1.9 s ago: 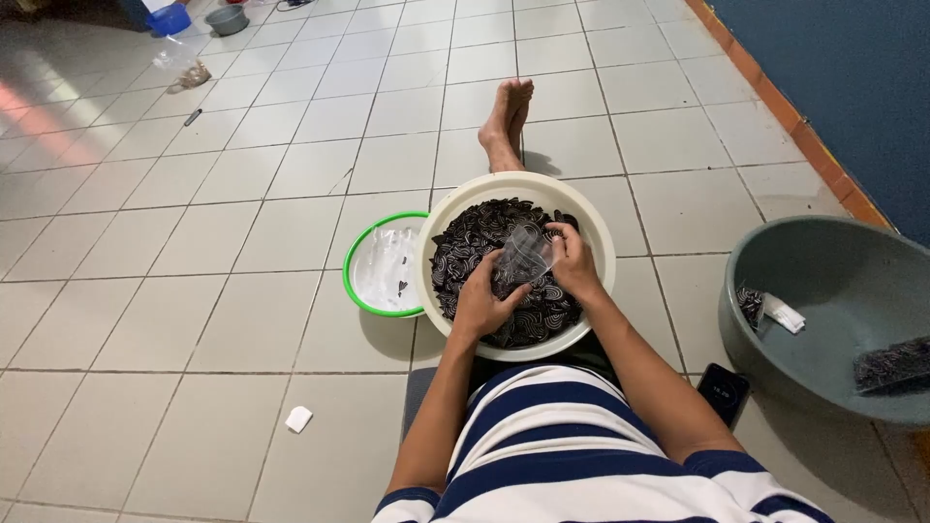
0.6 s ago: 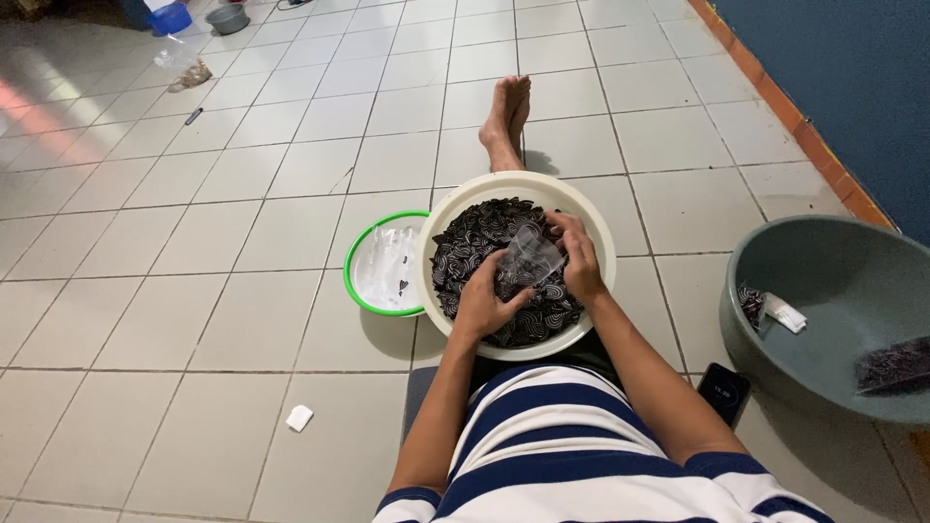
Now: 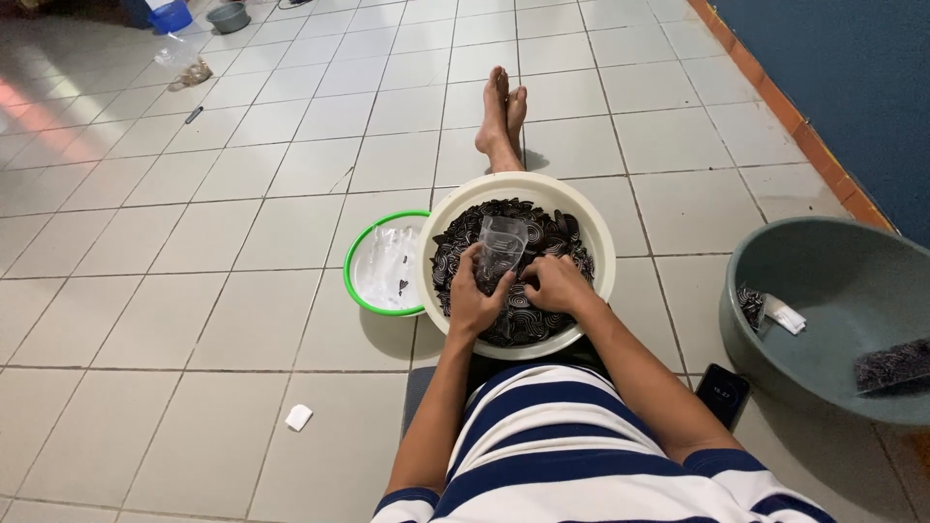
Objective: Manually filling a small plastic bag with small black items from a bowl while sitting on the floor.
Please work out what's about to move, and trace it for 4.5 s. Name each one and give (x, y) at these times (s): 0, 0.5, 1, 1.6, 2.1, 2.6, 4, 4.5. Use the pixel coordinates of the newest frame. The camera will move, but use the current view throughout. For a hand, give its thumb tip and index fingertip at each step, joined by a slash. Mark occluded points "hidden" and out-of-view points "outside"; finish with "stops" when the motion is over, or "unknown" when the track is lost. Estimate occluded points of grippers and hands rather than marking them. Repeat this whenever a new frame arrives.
small clear plastic bag of dark snacks: (500, 251) (508, 251) (513, 254) (522, 258) (522, 256) (514, 258) (508, 272) (517, 255)
left hand: (519, 274)/(489, 241) (520, 274)/(491, 243) (525, 282)/(498, 247) (527, 290)/(505, 249) (527, 287)/(503, 250) (531, 288)/(496, 241) (655, 331)/(619, 327) (522, 293)/(505, 246)
right hand: (531, 291)/(526, 278) (530, 287)/(525, 284) (545, 245)/(542, 236) (547, 232)/(537, 225) (557, 235)/(550, 217) (532, 249)/(521, 241) (540, 242)/(529, 243) (537, 249)/(536, 250)

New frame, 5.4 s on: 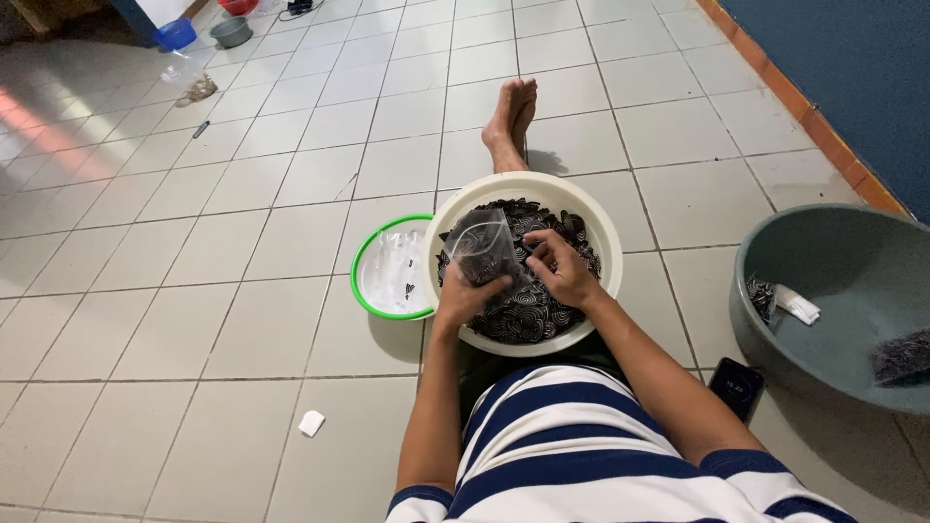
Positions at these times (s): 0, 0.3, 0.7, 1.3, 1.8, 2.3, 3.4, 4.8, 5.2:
small clear plastic bag of dark snacks: (482, 251) (483, 249) (479, 252) (494, 258) (484, 247) (489, 263) (496, 261) (513, 258) (507, 261)
left hand: (512, 284)/(495, 254) (507, 274)/(497, 253) (504, 268)/(491, 253) (501, 265)/(495, 261) (500, 267)/(450, 242) (524, 290)/(466, 244) (525, 292)/(472, 243) (527, 300)/(491, 244) (526, 297)/(485, 245)
right hand: (529, 258)/(525, 236) (526, 262)/(520, 244) (520, 276)/(512, 264) (516, 282)/(515, 283) (518, 279)/(511, 282) (535, 287)/(532, 283) (529, 286)/(524, 286) (543, 239)/(533, 231) (537, 285)/(546, 281)

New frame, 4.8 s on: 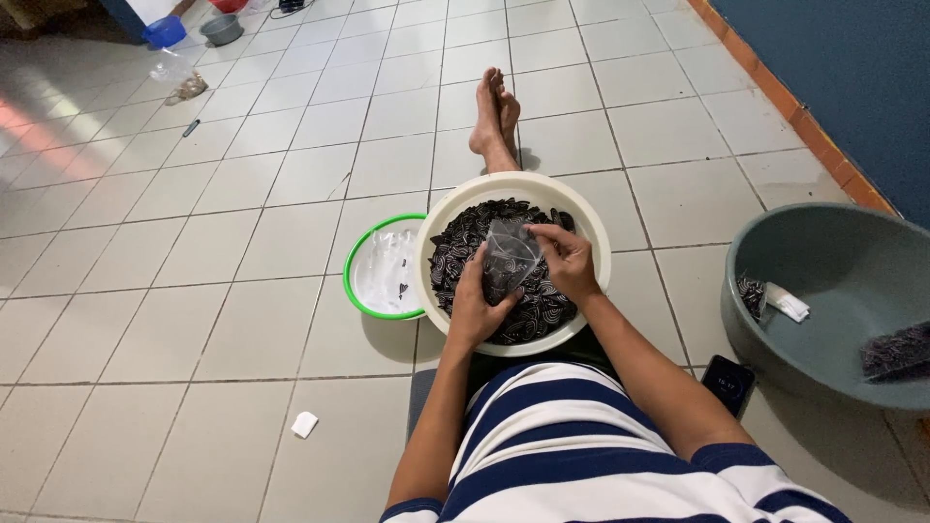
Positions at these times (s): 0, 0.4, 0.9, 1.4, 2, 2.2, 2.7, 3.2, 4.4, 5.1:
right hand: (539, 236)/(529, 229) (532, 283)/(541, 279) (525, 284)/(522, 281) (543, 249)/(533, 242) (549, 232)/(538, 228) (560, 224)/(547, 209) (550, 245)/(540, 202) (528, 291)/(521, 279) (528, 266)/(527, 266) (559, 239)/(543, 217)

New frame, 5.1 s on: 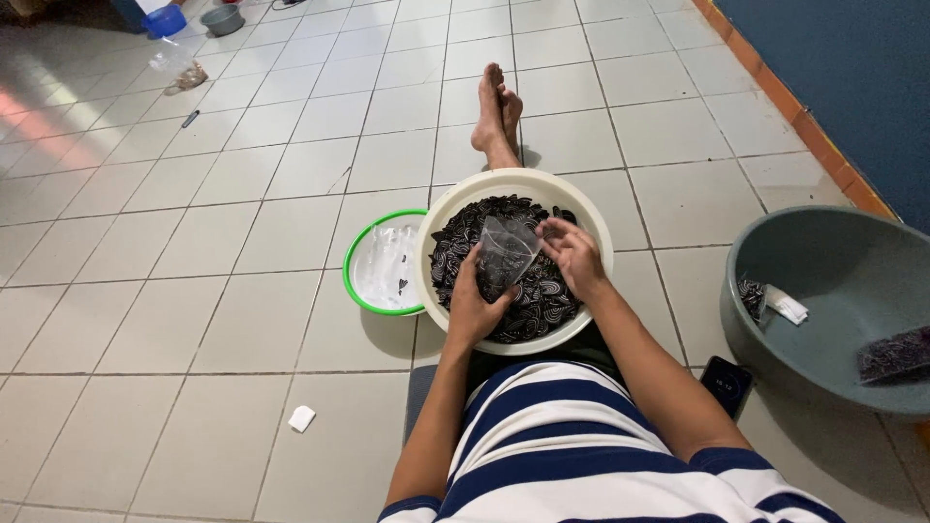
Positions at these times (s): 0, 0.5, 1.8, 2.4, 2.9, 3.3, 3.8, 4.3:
small clear plastic bag of dark snacks: (506, 254) (507, 253) (498, 245) (387, 209) (362, 202) stops
left hand: (520, 293)/(480, 245) (521, 293)/(482, 244) (517, 284)/(474, 235) (431, 237)/(363, 207) (406, 222)/(335, 201) stops
right hand: (561, 239)/(546, 217) (551, 253)/(550, 205) (523, 238)/(520, 240) (430, 188)/(402, 171) (415, 212)/(406, 213) (401, 212)/(403, 213) (404, 188)/(357, 176) (416, 220)/(404, 211)

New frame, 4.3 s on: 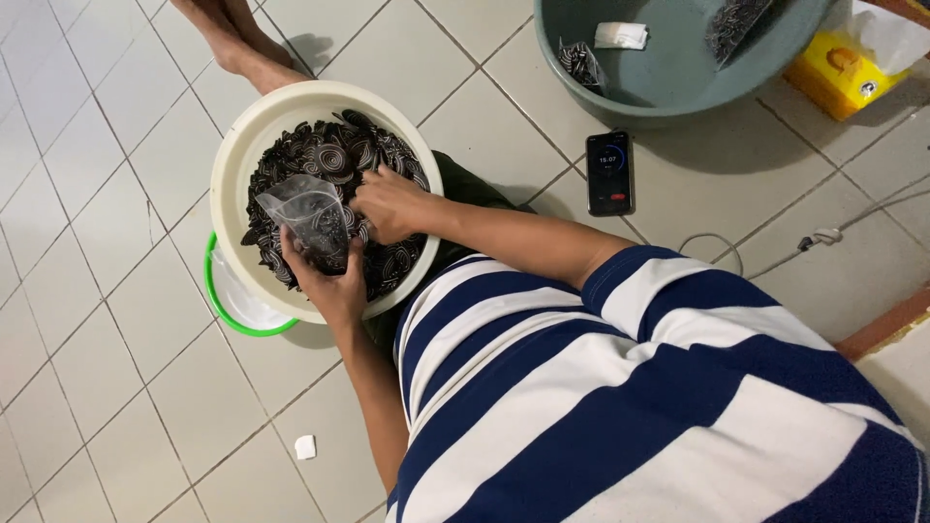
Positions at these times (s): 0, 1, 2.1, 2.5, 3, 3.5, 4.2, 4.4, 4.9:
small clear plastic bag of dark snacks: (310, 221) (457, 244) (474, 254) (482, 256) (480, 260) (452, 260) (463, 262) stops
left hand: (363, 231)/(282, 222) (474, 284)/(430, 236) (497, 289)/(453, 246) (498, 295)/(460, 246) (495, 298)/(456, 251) (480, 288)/(433, 256) (488, 292)/(442, 255) stops
right hand: (377, 225)/(365, 217) (495, 204)/(490, 198) (504, 282)/(506, 281) (514, 230)/(513, 222) (524, 232)/(514, 212) (517, 267)/(512, 251) (518, 263)/(522, 230) (516, 266)/(513, 241) (519, 258)/(508, 230)

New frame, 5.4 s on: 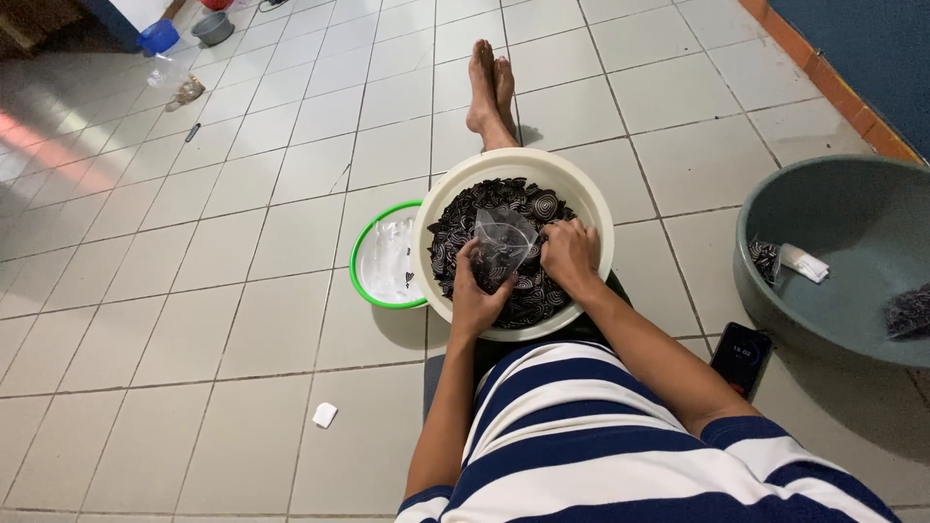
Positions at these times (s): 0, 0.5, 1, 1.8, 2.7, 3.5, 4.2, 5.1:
right hand: (550, 242)/(543, 235) (544, 222)/(539, 217) (548, 217)/(542, 201) (533, 231)/(524, 211) (543, 230)/(532, 224) (542, 242)/(531, 247) (555, 223)/(537, 223) (548, 233)/(538, 191)

